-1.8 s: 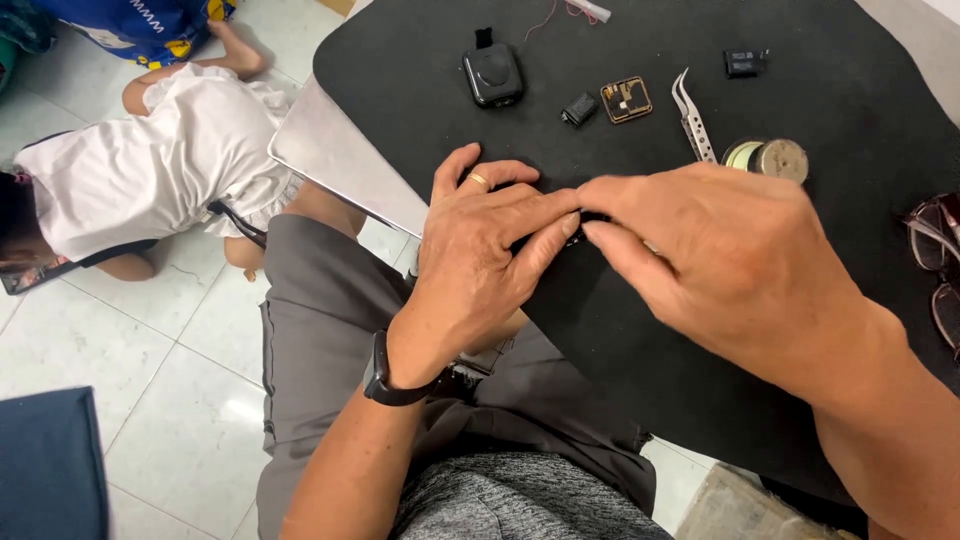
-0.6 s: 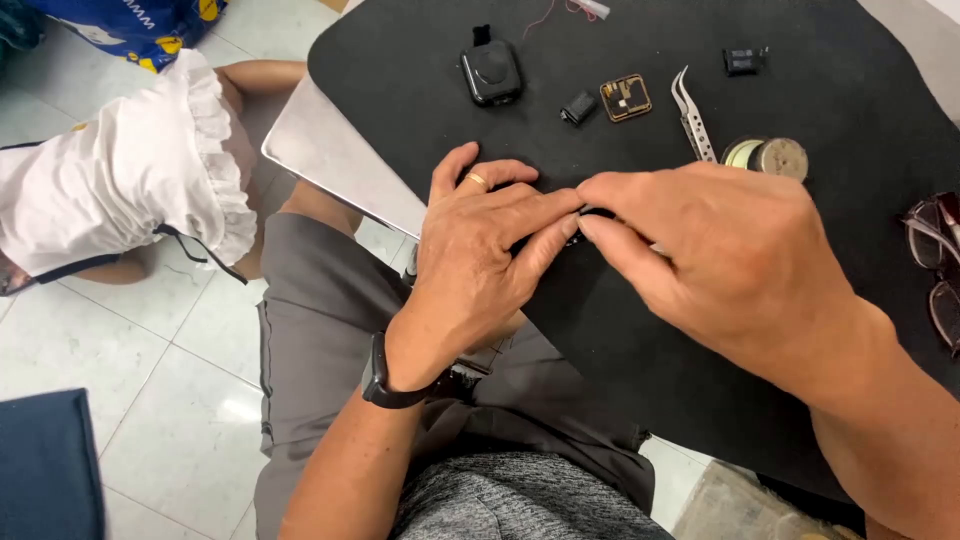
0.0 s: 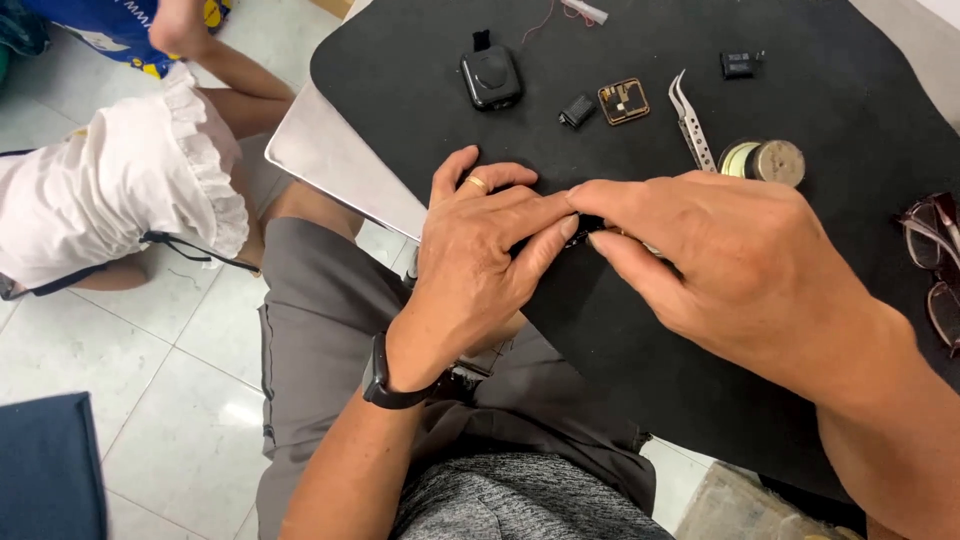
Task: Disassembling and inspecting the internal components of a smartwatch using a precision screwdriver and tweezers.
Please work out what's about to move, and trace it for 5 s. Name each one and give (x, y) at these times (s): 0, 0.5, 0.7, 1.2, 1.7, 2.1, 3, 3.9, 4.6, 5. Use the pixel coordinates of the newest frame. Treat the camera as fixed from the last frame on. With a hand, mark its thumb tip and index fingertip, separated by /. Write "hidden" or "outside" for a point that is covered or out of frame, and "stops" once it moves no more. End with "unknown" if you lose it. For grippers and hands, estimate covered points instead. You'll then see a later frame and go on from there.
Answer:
open black smartwatch case: (582, 229) (588, 220) (594, 211) (594, 206) (596, 218) (599, 222) (595, 214) (597, 210) (598, 206) (600, 202)
gold precision screwdriver: hidden (696, 219) (767, 184) (768, 187) (745, 221) (720, 232) (667, 212) (678, 203) (649, 203) (647, 202)
left hand: (566, 218)/(582, 207) (558, 215)/(576, 201) (556, 215)/(575, 181) (591, 241)/(580, 158) (582, 238)/(589, 188) (577, 240)/(589, 192) (580, 245)/(579, 185) (593, 235)/(579, 185) (593, 230)/(579, 184) (593, 224)/(579, 184)
right hand: (612, 216)/(577, 201) (649, 198)/(659, 160) (756, 154)/(776, 126) (762, 162)/(804, 131) (745, 208)/(771, 175) (706, 211)/(733, 202) (675, 219)/(687, 203) (696, 214)/(706, 208) (667, 213)/(674, 200) (658, 216)/(670, 206)

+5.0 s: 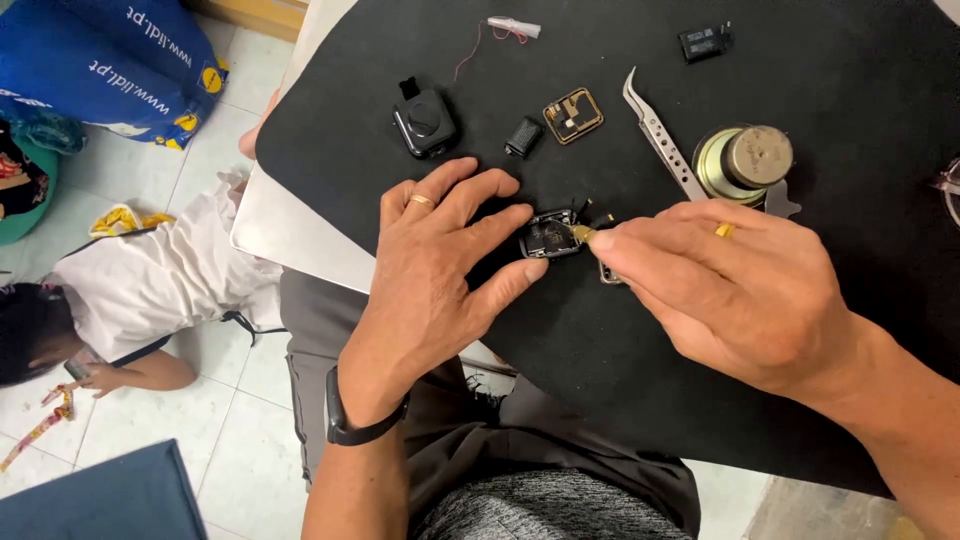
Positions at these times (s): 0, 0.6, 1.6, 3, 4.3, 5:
gold precision screwdriver: (590, 235) (592, 232) (602, 230) (605, 230) (604, 233) (642, 239)
right hand: (611, 243)/(608, 242) (617, 235)/(611, 237) (632, 230)/(628, 228) (644, 228)/(629, 229) (648, 226)/(627, 227) (691, 213)/(661, 208)

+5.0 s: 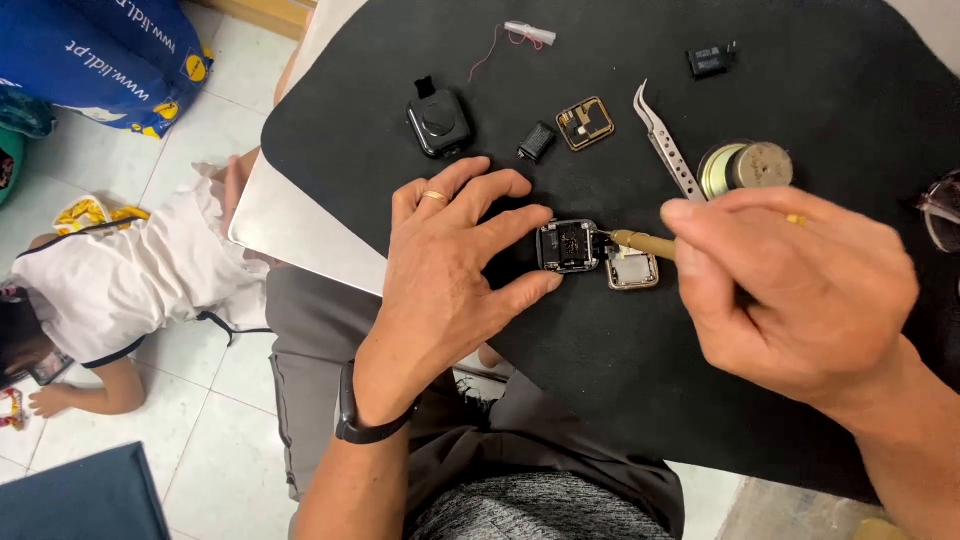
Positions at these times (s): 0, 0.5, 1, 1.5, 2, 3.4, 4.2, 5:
gold precision screwdriver: (654, 245) (624, 220) (626, 217) (626, 220) (617, 220) (603, 206) (606, 215) hidden
left hand: (557, 275)/(548, 221) (556, 278)/(541, 220) (556, 279)/(541, 220) (556, 279)/(541, 223) (555, 277)/(540, 222) (575, 264)/(549, 219) stops
right hand: (703, 221)/(675, 215) (672, 163)/(613, 153) (681, 159)/(623, 148) (676, 161)/(622, 151) (666, 164)/(613, 162) (621, 180)/(548, 133) (613, 177)/(556, 134) (609, 172)/(576, 142)

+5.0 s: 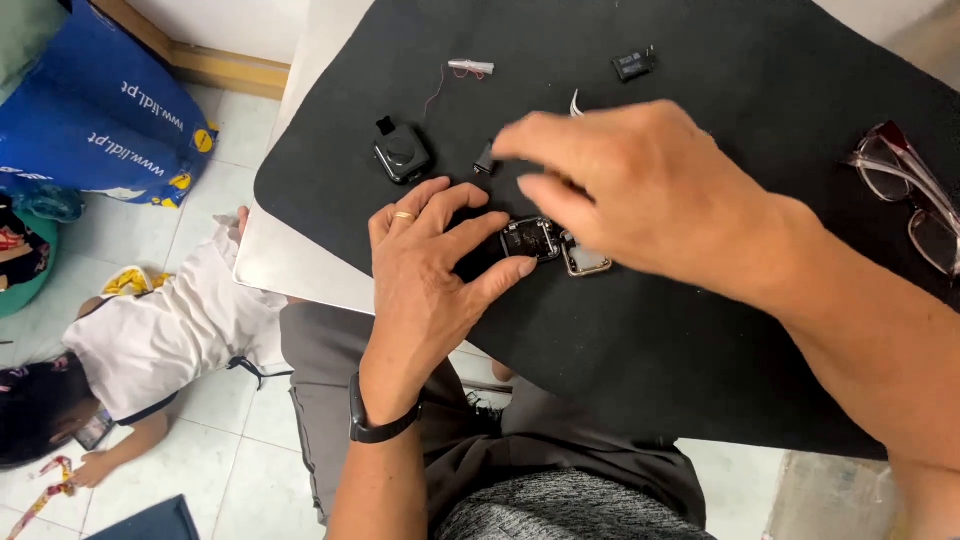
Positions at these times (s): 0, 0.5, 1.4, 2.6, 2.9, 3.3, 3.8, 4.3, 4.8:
right hand: (539, 172)/(506, 151) (555, 188)/(499, 175) (534, 174)/(499, 164) (546, 232)/(501, 217) (541, 237)/(500, 219) (541, 233)/(500, 220) (540, 231)/(498, 219) (569, 262)/(504, 244) (553, 253)/(517, 218)

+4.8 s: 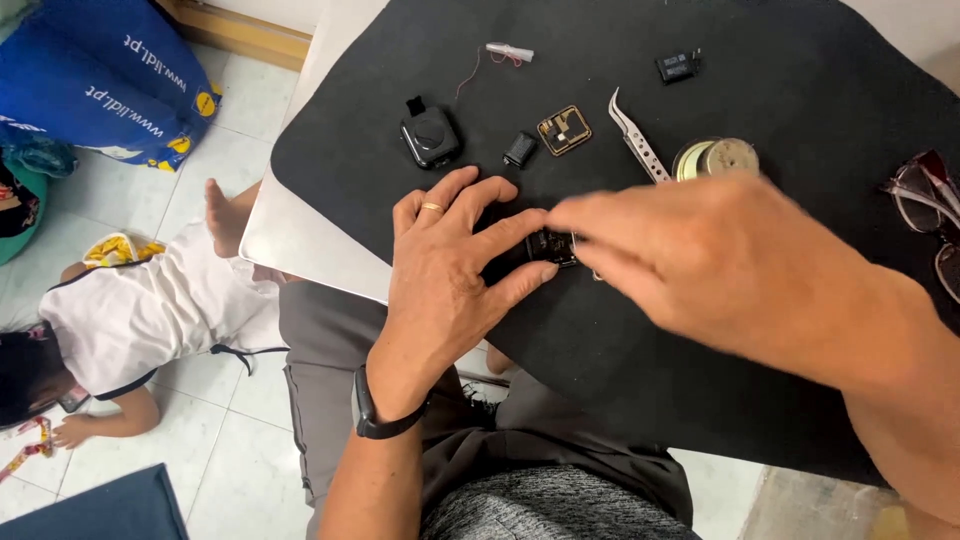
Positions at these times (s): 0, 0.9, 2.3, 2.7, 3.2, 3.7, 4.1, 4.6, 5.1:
gold precision screwdriver: hidden hidden hidden hidden hidden hidden hidden (652, 236) (708, 207)
right hand: (588, 257)/(555, 218) (574, 236)/(568, 224) (569, 246)/(551, 227) (585, 232)/(582, 228) (578, 235)/(612, 233) (603, 243)/(588, 260) (610, 250)/(604, 244) (662, 220)/(654, 245) (723, 213)/(698, 178)

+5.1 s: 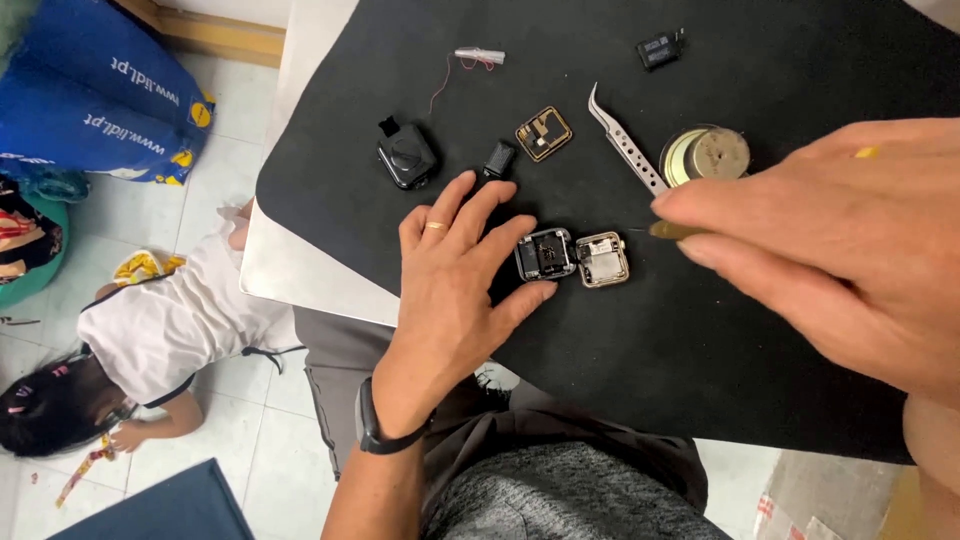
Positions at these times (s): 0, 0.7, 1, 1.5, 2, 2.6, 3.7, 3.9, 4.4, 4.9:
open black smartwatch case: (545, 255) (552, 270) (553, 270) (554, 265) (503, 249) (502, 255) (494, 275) (497, 245) hidden hidden
gold precision screwdriver: (675, 229) (778, 253) (795, 271) (776, 298) (723, 333) (588, 280) hidden hidden hidden hidden
left hand: (551, 281)/(531, 225) (518, 267)/(538, 244) (520, 265)/(535, 247) (542, 262)/(537, 251) (493, 251)/(499, 228) (486, 257)/(496, 241) (490, 266)/(493, 243) (484, 265)/(489, 240) (483, 265)/(487, 240) (474, 273)/(485, 251)
right hand: (690, 236)/(664, 200) (751, 253)/(754, 200) (787, 268)/(818, 223) (785, 291)/(788, 292) (701, 311)/(715, 272) (562, 252)/(578, 249) (495, 257)/(460, 246) (480, 267)/(438, 277) (488, 285)/(451, 275) (466, 261)/(459, 273)

